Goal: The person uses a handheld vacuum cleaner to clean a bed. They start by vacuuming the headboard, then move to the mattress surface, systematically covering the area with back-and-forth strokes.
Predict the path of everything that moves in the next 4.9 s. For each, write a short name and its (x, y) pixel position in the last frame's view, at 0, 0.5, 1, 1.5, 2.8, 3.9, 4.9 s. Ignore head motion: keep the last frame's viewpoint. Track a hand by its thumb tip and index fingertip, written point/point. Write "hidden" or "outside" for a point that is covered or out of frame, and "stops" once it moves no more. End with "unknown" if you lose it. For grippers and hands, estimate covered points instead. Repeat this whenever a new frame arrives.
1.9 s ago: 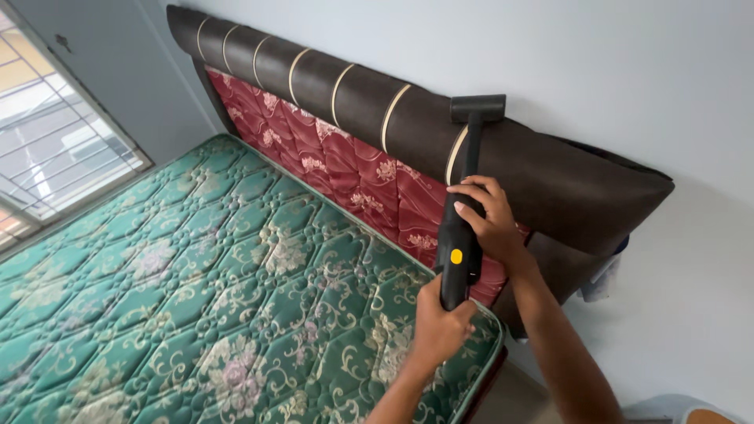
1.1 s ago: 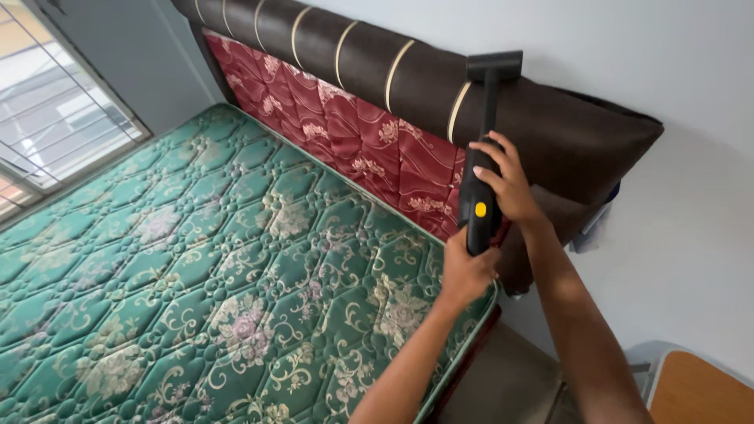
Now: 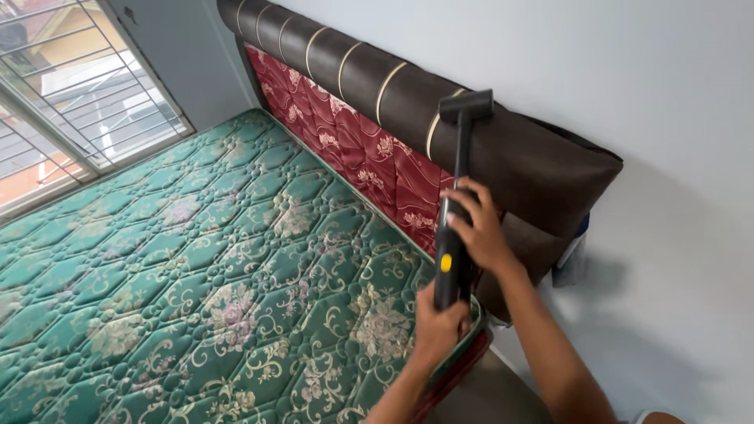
black handheld vacuum cleaner: (452, 230) (455, 241) (463, 251) (459, 226) (451, 241) (439, 270) (460, 260)
left hand: (464, 305)/(463, 299) (464, 317)/(461, 312) (474, 330)/(471, 327) (470, 290)/(471, 288) (462, 307)/(458, 304) (444, 351)/(445, 346) (467, 339)/(468, 332)
right hand: (450, 219)/(444, 197) (456, 223)/(439, 223) (464, 243)/(447, 238) (461, 212)/(443, 203) (453, 226)/(442, 220) (437, 263)/(426, 258) (465, 241)/(448, 235)

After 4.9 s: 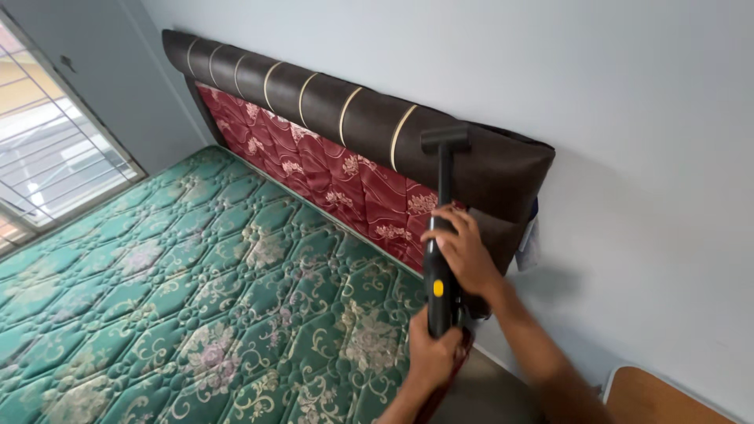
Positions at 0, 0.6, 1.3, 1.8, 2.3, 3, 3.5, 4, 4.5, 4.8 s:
black handheld vacuum cleaner: (439, 257) (465, 285) (494, 295) (508, 293) (493, 332) (472, 341) (440, 329) (418, 299) (411, 303) (411, 312)
left hand: (457, 328)/(457, 322) (483, 369)/(484, 357) (520, 390)/(515, 371) (523, 386)/(510, 382) (494, 423)/(485, 418) (482, 421)/(465, 423) (438, 396)/(433, 400) (413, 363)/(408, 369) (413, 363)/(406, 371) (402, 377)/(402, 379)
right hand: (442, 239)/(425, 236) (467, 266)/(448, 260) (501, 280)/(477, 274) (517, 279)/(491, 272) (505, 328)/(482, 314) (468, 331)/(460, 322) (440, 321)/(431, 312) (417, 292)/(410, 284) (410, 298)/(406, 289) (407, 305)/(402, 295)

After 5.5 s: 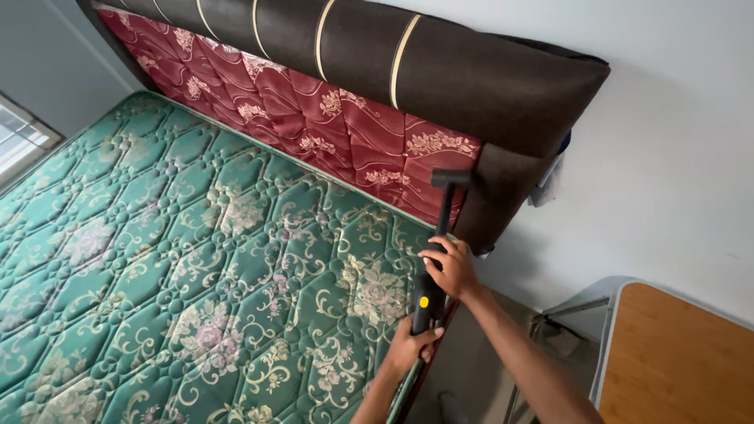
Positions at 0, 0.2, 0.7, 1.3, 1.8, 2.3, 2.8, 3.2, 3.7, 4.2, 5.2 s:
black handheld vacuum cleaner: (431, 271) (440, 278) (489, 287) (520, 293) (510, 311) (529, 306) (517, 326) (507, 332) (500, 307) (488, 316) (465, 302)
left hand: (441, 331)/(430, 333) (450, 332)/(442, 333) (502, 351)/(501, 354) (527, 367)/(520, 372) (520, 382)/(518, 385) (544, 384)/(539, 384) (538, 397)/(529, 390) (518, 400)/(518, 401) (499, 373)/(502, 375) (491, 379)/(487, 386) (464, 361)/(462, 370)
right hand: (427, 263)/(421, 256) (435, 268)/(429, 260) (484, 277)/(476, 269) (520, 286)/(513, 274) (507, 305)/(502, 295) (530, 299)/(525, 289) (513, 315)/(512, 309) (502, 320)/(501, 314) (494, 295)/(492, 286) (483, 302)/(483, 295) (456, 292)/(455, 285)

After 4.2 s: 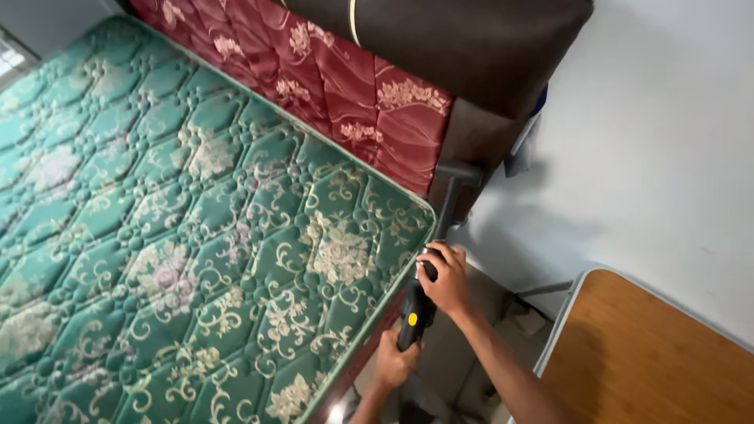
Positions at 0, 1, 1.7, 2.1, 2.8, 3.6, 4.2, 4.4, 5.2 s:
black handheld vacuum cleaner: (425, 280) (408, 266) (409, 235) (403, 267) (396, 261) (389, 231) (381, 227) (382, 220) (384, 216)
left hand: (419, 342)/(414, 347) (400, 322)/(395, 331) (390, 307)/(387, 307) (393, 323)/(387, 330) (382, 326)/(375, 331) (378, 295)/(370, 301) (370, 292)/(364, 297) (376, 286)/(368, 291) (382, 280)/(378, 286)
right hand: (420, 266)/(421, 258) (399, 254)/(399, 247) (400, 227)/(399, 217) (396, 256)/(397, 249) (388, 250)/(388, 242) (381, 224)/(380, 213) (374, 220)/(373, 210) (373, 213)/(371, 201) (377, 213)/(374, 200)

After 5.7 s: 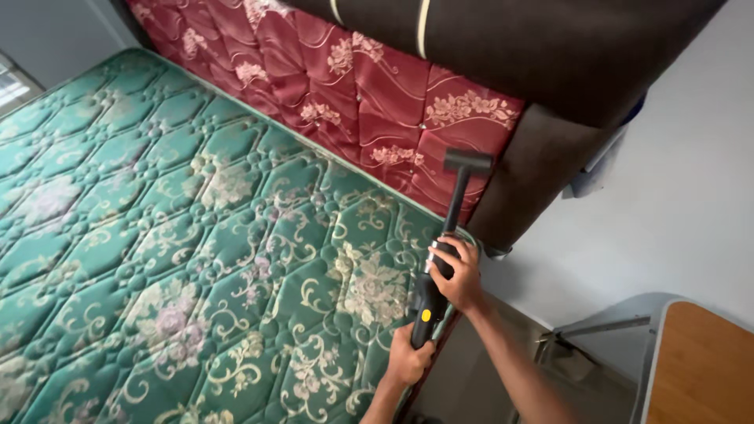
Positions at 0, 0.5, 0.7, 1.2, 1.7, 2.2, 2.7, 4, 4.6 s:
black handheld vacuum cleaner: (438, 271) (444, 255) (435, 279) (430, 269) (425, 258) (419, 245) (410, 225) (397, 276) (402, 281)
left hand: (430, 339)/(428, 342) (434, 332)/(428, 337) (427, 352)/(423, 357) (421, 344)/(415, 349) (417, 329)/(412, 334) (410, 319)/(407, 322) (400, 297)/(401, 300) (391, 332)/(388, 337) (393, 345)/(384, 349)
right hand: (430, 262)/(430, 247) (437, 249)/(439, 235) (430, 275)/(432, 263) (424, 264)/(427, 251) (419, 253)/(420, 242) (411, 238)/(413, 225) (400, 214)/(403, 201) (392, 271)/(387, 267) (406, 278)/(394, 271)

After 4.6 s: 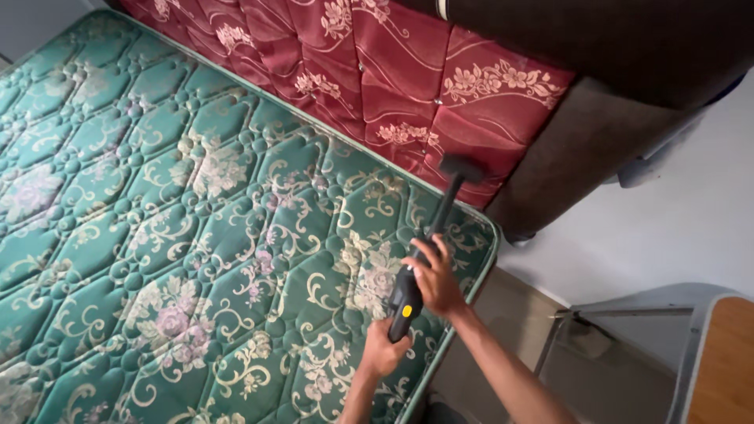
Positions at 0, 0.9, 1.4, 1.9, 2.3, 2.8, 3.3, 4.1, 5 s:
black handheld vacuum cleaner: (416, 272) (448, 303) (472, 333) (476, 341) (434, 309) (424, 293) (434, 296) (453, 305) (433, 305)
left hand: (408, 340)/(399, 344) (435, 377)/(427, 378) (458, 402)/(447, 402) (479, 403)/(470, 404) (420, 375)/(414, 375) (422, 354)/(418, 361) (451, 345)/(448, 354) (471, 345)/(470, 363) (453, 349)/(448, 359)
right hand: (420, 271)/(407, 262) (453, 300)/(437, 288) (483, 328)/(463, 313) (486, 329)/(466, 320) (441, 304)/(427, 294) (422, 286)/(414, 283) (431, 281)/(422, 284) (448, 293)/(438, 291) (430, 302)/(419, 294)

